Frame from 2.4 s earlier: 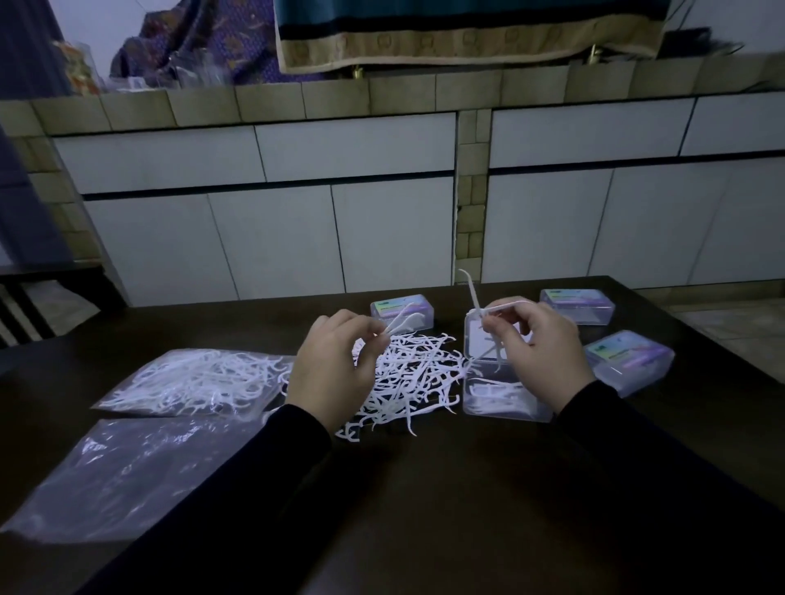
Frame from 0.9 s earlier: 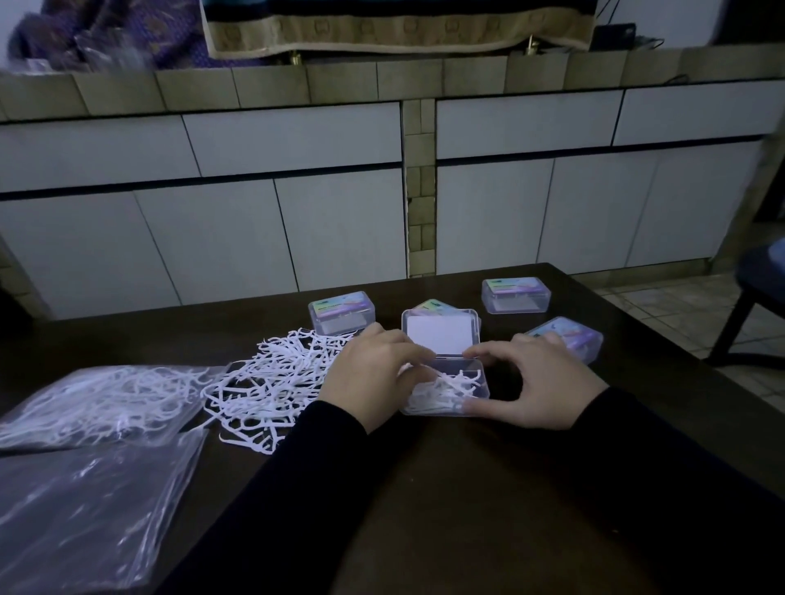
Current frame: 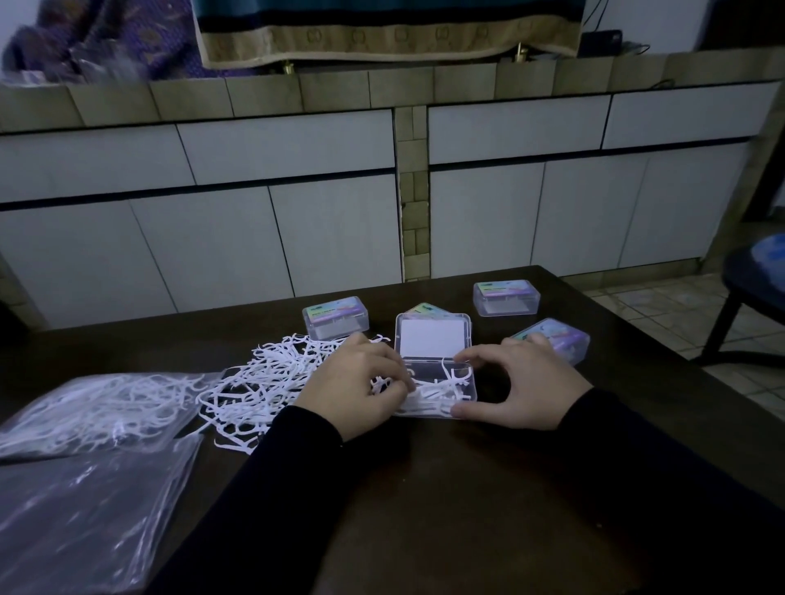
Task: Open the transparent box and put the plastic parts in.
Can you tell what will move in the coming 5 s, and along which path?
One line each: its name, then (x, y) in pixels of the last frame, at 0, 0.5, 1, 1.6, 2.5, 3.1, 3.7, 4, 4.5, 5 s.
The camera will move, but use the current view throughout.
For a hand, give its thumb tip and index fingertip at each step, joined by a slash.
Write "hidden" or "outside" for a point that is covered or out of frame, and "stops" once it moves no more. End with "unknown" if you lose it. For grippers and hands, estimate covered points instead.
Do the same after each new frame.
left hand: (406, 376)/(421, 380) (401, 373)/(411, 368) (443, 375)/(461, 369) (445, 381)/(453, 372) (363, 347)/(365, 350) (212, 370)/(227, 354) (217, 371)/(227, 354) (227, 377)/(229, 373) (230, 378)/(238, 377) (210, 400)/(238, 380)
right hand: (447, 402)/(451, 343) (448, 403)/(454, 343) (448, 400)/(454, 343) (447, 401)/(453, 345) (368, 377)/(374, 341) (260, 339)/(263, 327) (265, 357)/(281, 345) (267, 357)/(281, 345) (280, 349)/(284, 342) (287, 335)/(288, 336)

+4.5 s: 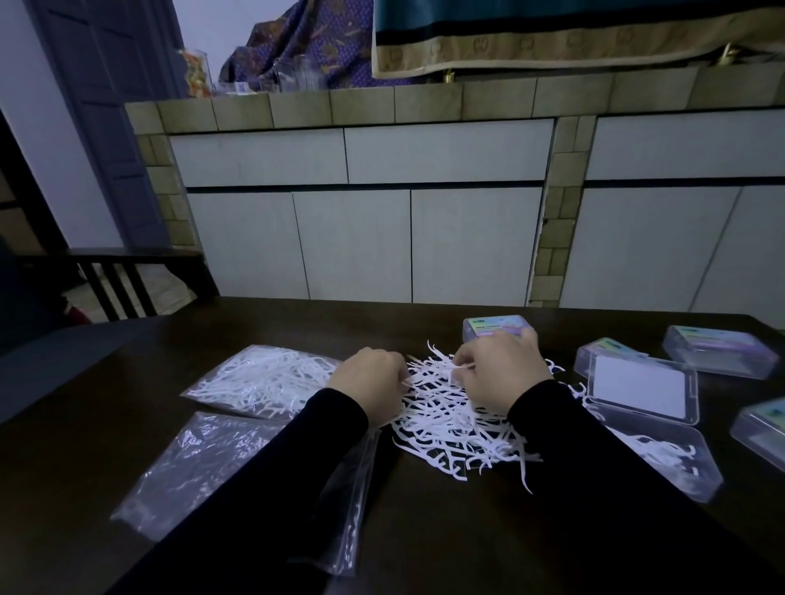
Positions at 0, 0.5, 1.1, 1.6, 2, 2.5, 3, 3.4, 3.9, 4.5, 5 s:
small bunch of white floss picks: (456, 367) (461, 354) (469, 349) (475, 342) (480, 338) (491, 327) (497, 320) (545, 312) (656, 377) (663, 431) hidden
small bunch of white floss picks: hidden hidden hidden (415, 390) (411, 359) (439, 350) (441, 341) (468, 333) (598, 341) (620, 377) (662, 437)
left hand: (401, 377)/(405, 377) (383, 394)/(405, 380) (402, 404)/(413, 388) (415, 387)/(419, 376) (403, 351)/(411, 355) (425, 351)/(427, 347) (439, 346)/(440, 347) (469, 335)/(472, 343) (595, 342)/(590, 342) (616, 378)/(612, 371) (664, 421)/(671, 398)
right hand: (451, 359)/(450, 351) (465, 347)/(461, 347) (473, 342)/(471, 340) (479, 336)/(477, 340) (484, 333)/(485, 334) (493, 325)/(491, 323) (501, 319)/(497, 315) (547, 307)/(545, 309) (651, 357)/(646, 352) (655, 415)/(657, 407) (672, 472)/(666, 396)

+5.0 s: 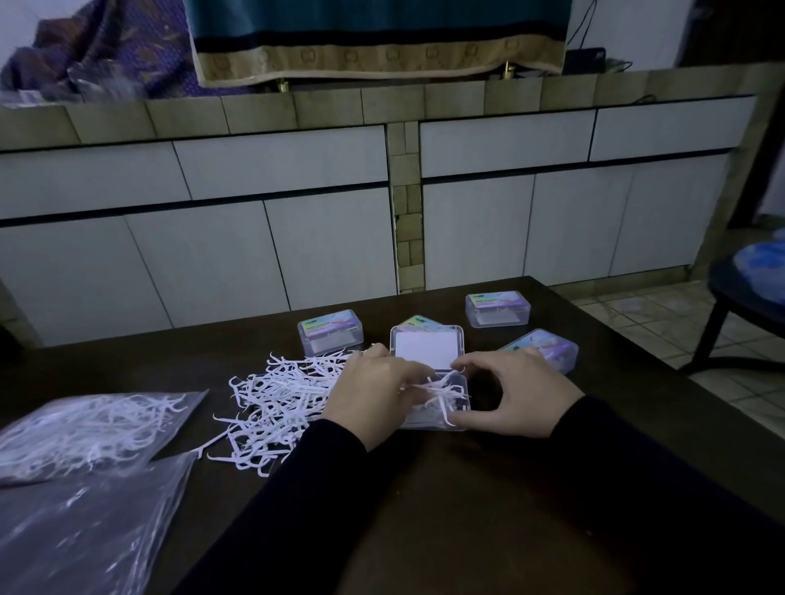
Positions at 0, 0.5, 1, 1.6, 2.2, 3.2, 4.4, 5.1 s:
left hand: (433, 375)/(441, 355) (458, 421)/(465, 387) (422, 373)/(428, 368) (437, 379)/(427, 366) (459, 403)/(463, 396) (432, 385)/(433, 381) (431, 384)/(438, 375) (428, 366)/(439, 360)

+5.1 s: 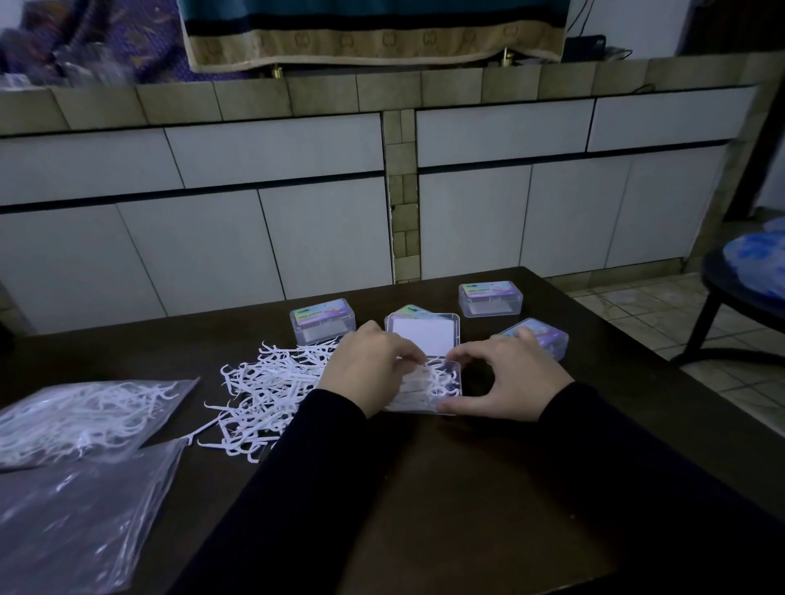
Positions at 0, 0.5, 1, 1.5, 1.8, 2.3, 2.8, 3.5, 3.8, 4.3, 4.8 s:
left hand: (418, 355)/(430, 349) (425, 371)/(447, 366) (415, 370)/(437, 369) (423, 368)/(452, 365) (412, 367)/(435, 368) (320, 363)/(334, 352) (205, 393)/(253, 373) (260, 398)/(279, 368) (265, 394)/(284, 372) (257, 386)/(260, 376) (252, 374)/(246, 375)
right hand: (432, 398)/(441, 348) (435, 396)/(442, 348) (434, 398)/(443, 350) (438, 396)/(446, 347) (433, 400)/(446, 347) (352, 371)/(357, 339) (260, 366)/(282, 349) (286, 378)/(309, 369) (289, 375)/(308, 368) (298, 371)/(306, 365) (300, 348)/(306, 349)

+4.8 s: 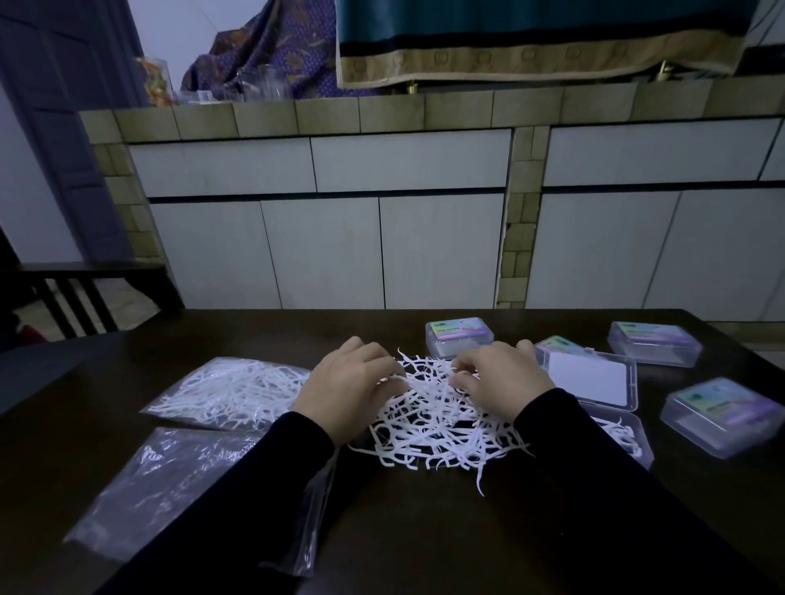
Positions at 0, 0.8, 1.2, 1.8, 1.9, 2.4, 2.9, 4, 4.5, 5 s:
small bunch of white floss picks: (451, 375) (498, 339) (596, 372) (590, 426) hidden hidden hidden hidden hidden hidden
small bunch of white floss picks: (402, 378) (430, 348) (522, 334) (576, 348) (576, 351) (609, 404) (608, 418) hidden hidden hidden
left hand: (408, 384)/(398, 383) (429, 349)/(430, 353) (510, 335)/(511, 345) (561, 347)/(557, 353) (561, 349)/(557, 354) (599, 394)/(595, 388) (598, 412)/(602, 397) (624, 409)/(618, 394) (599, 417)/(584, 407) (617, 420)/(625, 407)
right hand: (446, 364)/(448, 365) (504, 327)/(507, 335) (578, 360)/(583, 361) (584, 406)/(584, 383) (601, 401)/(605, 379) (608, 449)/(606, 387) (607, 453)/(605, 391) stops

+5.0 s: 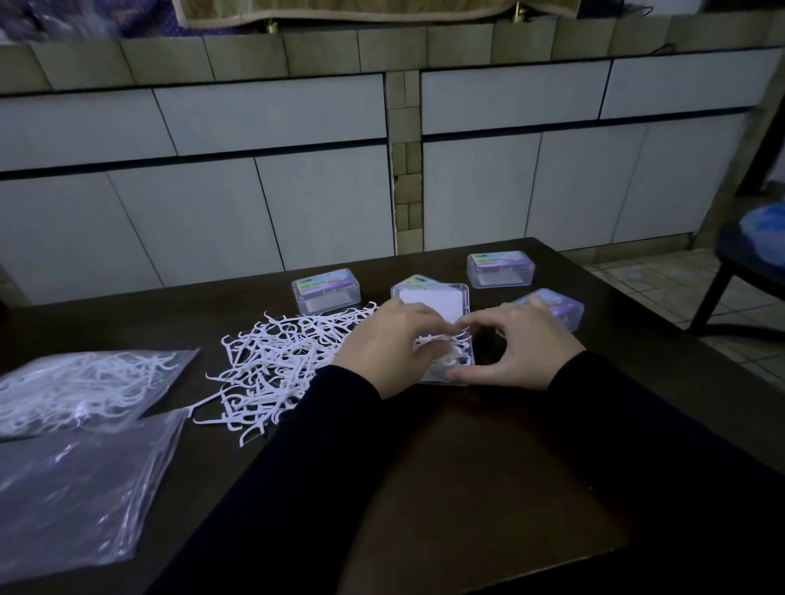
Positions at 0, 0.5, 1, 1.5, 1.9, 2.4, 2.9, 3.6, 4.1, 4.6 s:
left hand: (450, 338)/(460, 326) (441, 344)/(444, 338) (416, 346)/(416, 338) (462, 356)/(467, 348) (443, 351)/(447, 338) (427, 337)/(430, 333) (293, 354)/(291, 343) (259, 363)/(250, 367) (289, 407)/(270, 388) (273, 399)/(258, 380)
right hand: (443, 365)/(449, 318) (442, 368)/(448, 320) (443, 371)/(449, 321) (442, 368)/(448, 323) (442, 368)/(450, 318) (432, 365)/(448, 307) (323, 337)/(334, 314) (303, 351)/(283, 329) (308, 361)/(290, 354) (310, 347)/(302, 349)

